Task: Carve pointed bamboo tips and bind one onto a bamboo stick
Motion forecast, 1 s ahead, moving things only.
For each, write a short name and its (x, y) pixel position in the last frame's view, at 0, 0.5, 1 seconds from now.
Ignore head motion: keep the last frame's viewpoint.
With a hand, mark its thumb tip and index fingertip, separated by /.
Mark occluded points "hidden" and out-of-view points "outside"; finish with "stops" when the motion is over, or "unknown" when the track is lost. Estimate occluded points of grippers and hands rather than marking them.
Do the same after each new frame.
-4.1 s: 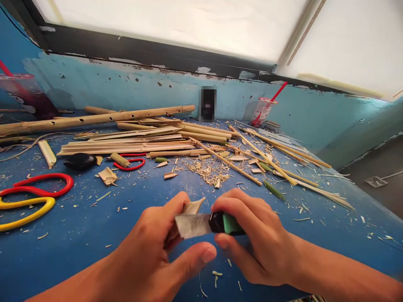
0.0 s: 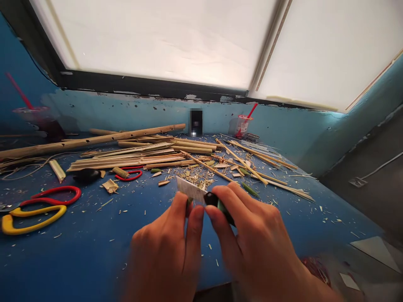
green utility knife: (222, 207) (222, 213) (211, 232)
pointed green-backed bamboo strip: (189, 206) (175, 210) (182, 221)
left hand: (194, 208)/(193, 229) (172, 213)/(176, 224) (207, 232)/(196, 263)
right hand: (213, 196)/(213, 199) (207, 222)/(204, 213) (199, 247)/(203, 237)

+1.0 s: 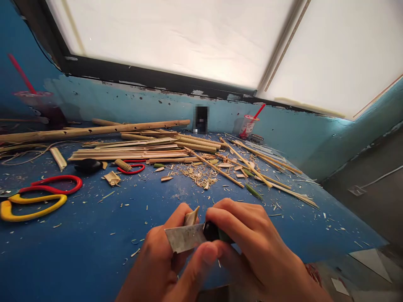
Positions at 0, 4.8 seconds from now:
green utility knife: (222, 233) (231, 207)
pointed green-backed bamboo strip: (190, 219) (193, 169)
left hand: (219, 233)/(203, 264) (194, 168)/(194, 179)
right hand: (210, 249)/(212, 238) (196, 154)/(201, 162)

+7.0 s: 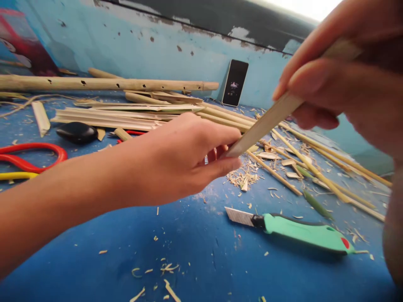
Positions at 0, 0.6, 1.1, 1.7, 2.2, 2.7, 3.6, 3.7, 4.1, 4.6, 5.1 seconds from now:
green utility knife: (291, 229) (291, 229) (281, 221) (306, 243) (296, 245) (298, 241) (308, 252) (322, 257) hidden hidden hidden
pointed green-backed bamboo strip: (277, 112) (220, 122) hidden (202, 211) (197, 219) (197, 217) (193, 222) (196, 227) (194, 240) (205, 266) (206, 276)

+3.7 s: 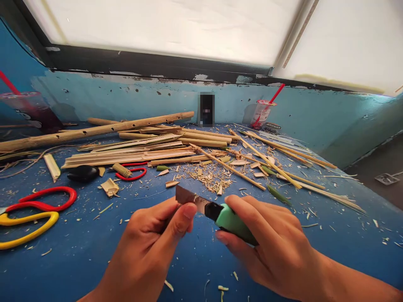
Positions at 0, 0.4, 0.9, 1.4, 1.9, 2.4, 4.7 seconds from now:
green utility knife: (232, 222) (232, 225) (229, 233) (231, 237) (229, 232) (226, 200) (224, 209)
pointed green-backed bamboo strip: (169, 221) (169, 231) (173, 240) (173, 245) (177, 237) (183, 219) (217, 184)
left hand: (195, 203)/(184, 237) (211, 242)/(182, 247) (213, 229)/(193, 254) (215, 238)/(195, 262) (208, 221)/(187, 253) (190, 221)/(200, 227) (162, 193)/(173, 189)
right hand: (223, 236)/(222, 208) (229, 249)/(220, 209) (226, 261)/(216, 218) (231, 270)/(215, 223) (223, 259)/(215, 219) (219, 205)/(217, 194) (249, 185)/(247, 172)

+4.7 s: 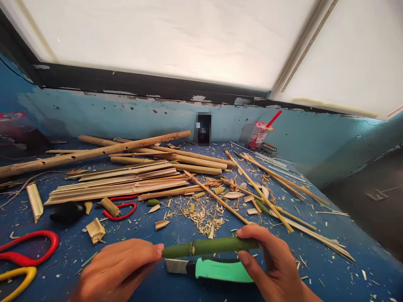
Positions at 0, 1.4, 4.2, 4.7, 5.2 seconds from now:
pointed green-backed bamboo strip: (209, 247) (203, 240) hidden (144, 193) (184, 177)
scissors with red and yellow handles: (18, 263) (18, 263) outside (92, 291) (220, 242)
left hand: (152, 250)/(163, 254) (147, 257)/(149, 255) unknown
right hand: (242, 249)/(240, 233) (239, 231)/(239, 224) outside unknown

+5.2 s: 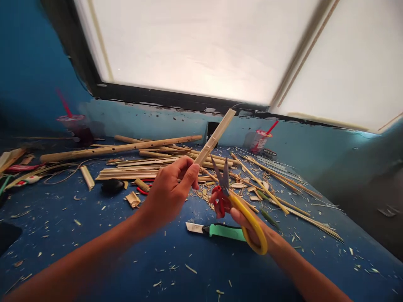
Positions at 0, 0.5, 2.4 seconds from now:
pointed green-backed bamboo strip: (210, 144) (240, 171) (169, 180)
scissors with red and yellow handles: (229, 198) (231, 214) (57, 218)
left hand: (200, 164)/(195, 183) (216, 185)/(214, 198) (170, 188)/(174, 197)
right hand: (230, 211)/(215, 202) (226, 234)/(209, 210) (149, 134)/(158, 147)

